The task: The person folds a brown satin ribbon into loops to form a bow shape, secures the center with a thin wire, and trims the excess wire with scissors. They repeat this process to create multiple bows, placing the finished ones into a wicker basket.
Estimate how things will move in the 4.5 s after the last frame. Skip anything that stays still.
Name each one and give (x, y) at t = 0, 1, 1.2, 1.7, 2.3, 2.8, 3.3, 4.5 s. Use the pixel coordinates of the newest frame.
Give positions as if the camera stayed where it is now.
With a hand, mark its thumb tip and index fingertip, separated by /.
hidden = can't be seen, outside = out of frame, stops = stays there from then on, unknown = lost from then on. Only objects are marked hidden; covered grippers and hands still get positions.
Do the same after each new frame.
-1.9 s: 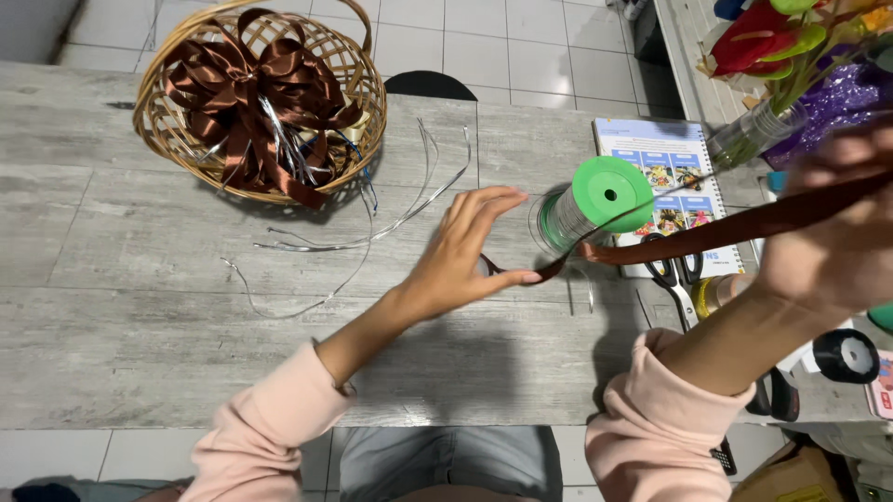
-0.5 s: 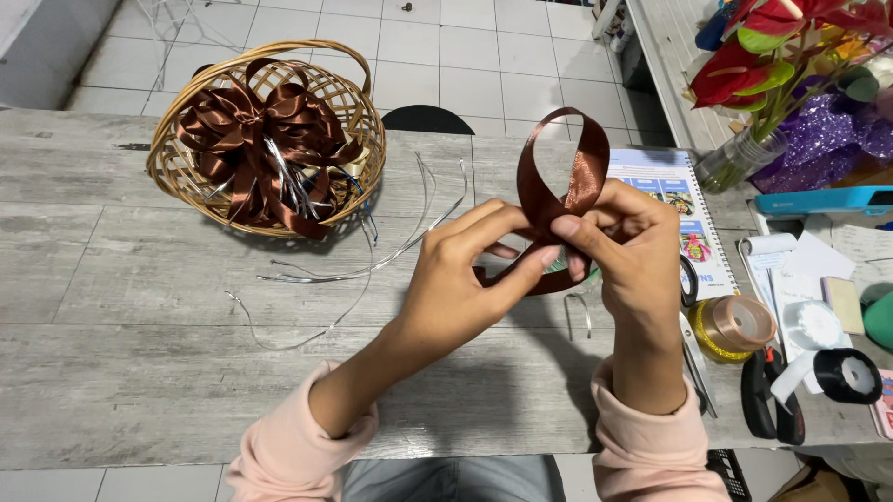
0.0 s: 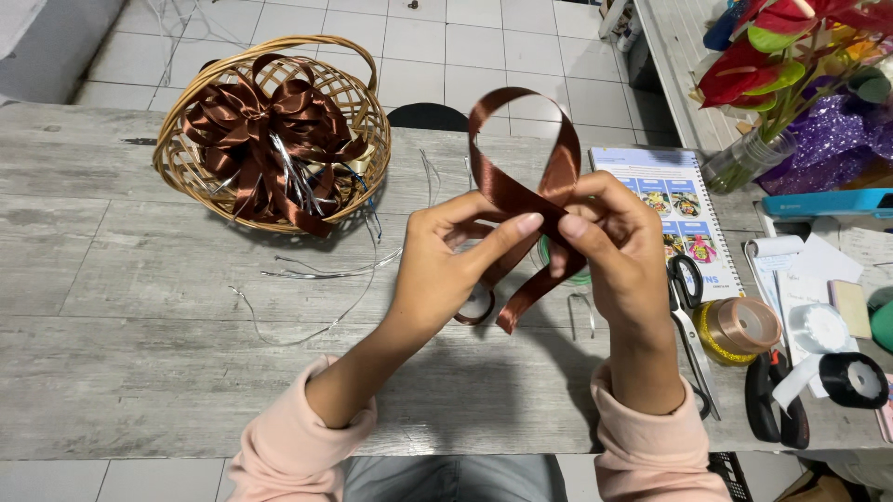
brown satin ribbon: (537, 206) (521, 194) (524, 194) (504, 186) (469, 148) (472, 150) (471, 147) (524, 193)
left hand: (539, 225)/(534, 208) (521, 190)/(513, 192) (529, 197)/(519, 187) (507, 181)/(496, 177) (450, 146)/(447, 138) (459, 153)/(452, 151) (454, 152)/(446, 141) (521, 198)/(512, 182)
right hand: (564, 219)/(552, 199) (537, 200)/(543, 189) (538, 204)/(546, 196) (544, 210)/(548, 198) (696, 139)/(715, 132) (706, 123)/(719, 130) (703, 120)/(712, 128) (528, 197)/(535, 192)

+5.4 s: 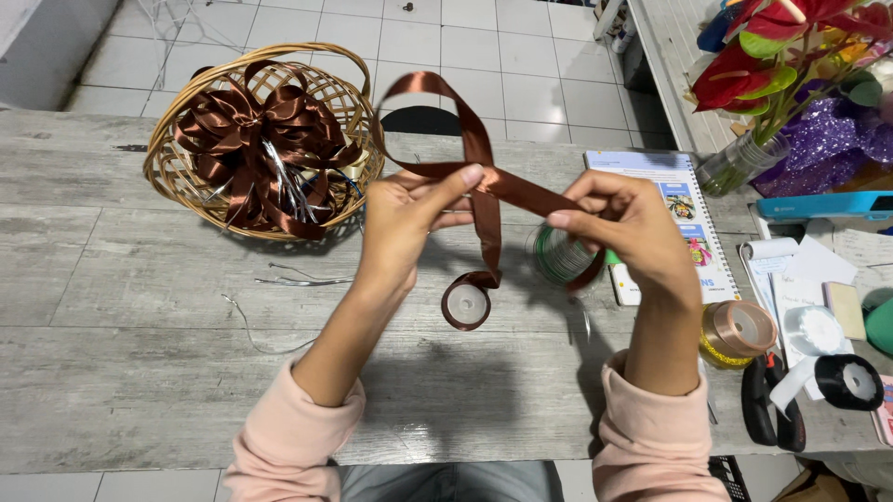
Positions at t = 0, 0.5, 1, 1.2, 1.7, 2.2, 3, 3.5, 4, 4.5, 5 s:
brown satin ribbon: (483, 179) (445, 146) (442, 143) (424, 143) (347, 118) (518, 239) (541, 263) (540, 245) (538, 248) (539, 240) (539, 240)
left hand: (482, 171)/(472, 166) (430, 147)/(429, 136) (440, 144)/(434, 147) (418, 129)/(410, 130) (308, 99)/(308, 99) (514, 236)/(509, 224) (541, 266)/(537, 255) (538, 253)/(532, 240) (538, 270)/(530, 254) (531, 247)/(521, 252) (535, 247)/(533, 233)
right hand: (554, 220)/(561, 215) (687, 145)/(713, 167) (518, 180)/(490, 177) (449, 276)/(454, 183) (648, 237)/(645, 221) (582, 299)/(568, 284) (543, 272)/(563, 275) (537, 256)/(562, 254) (539, 257)/(554, 257) (544, 249)/(551, 247) (543, 252)/(554, 246)

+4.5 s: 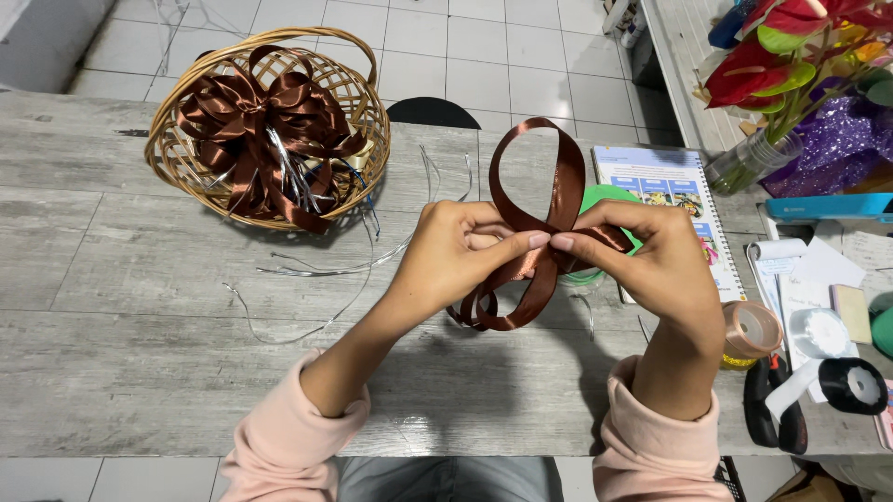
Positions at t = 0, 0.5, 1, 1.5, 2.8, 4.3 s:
brown satin ribbon: (547, 234) (547, 234) (548, 233) (547, 230) (536, 261) (531, 207)
left hand: (538, 241)/(528, 246) (543, 241)/(541, 227) (536, 239)/(540, 227) (536, 238)/(537, 226) (531, 264)/(522, 258) (523, 210)/(509, 201)
right hand: (552, 244)/(559, 242) (551, 246)/(562, 241) (548, 242)/(558, 235) (552, 235)/(559, 228) (892, 167)/outside (589, 217)/(554, 186)

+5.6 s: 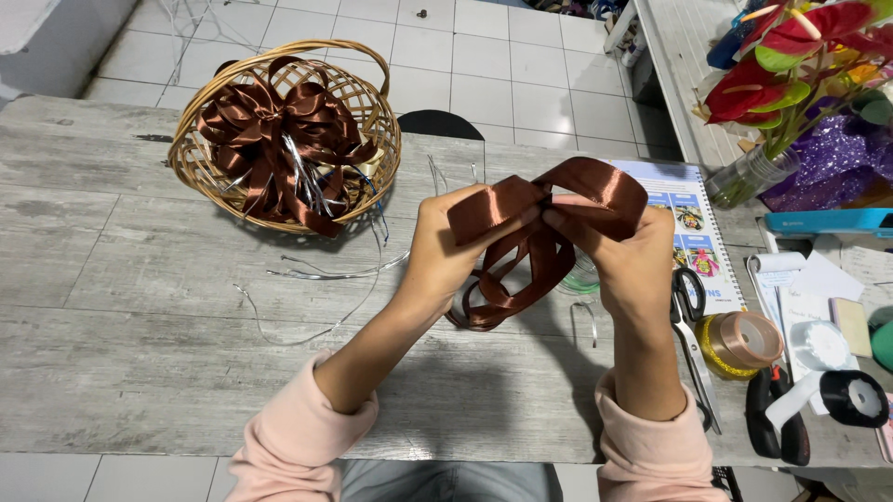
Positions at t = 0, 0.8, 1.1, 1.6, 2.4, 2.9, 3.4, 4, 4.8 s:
left hand: (539, 217)/(526, 199) (534, 205)/(527, 191) (536, 203)/(535, 196) (540, 206)/(544, 207) (545, 214)/(537, 203) stops
right hand: (541, 215)/(555, 201) (552, 212)/(561, 211) (554, 215)/(564, 208) (552, 210)/(565, 202) (550, 216)/(567, 196) (548, 217)/(563, 199) (551, 216)/(559, 202) (547, 222)/(564, 203) (553, 207)/(568, 214)

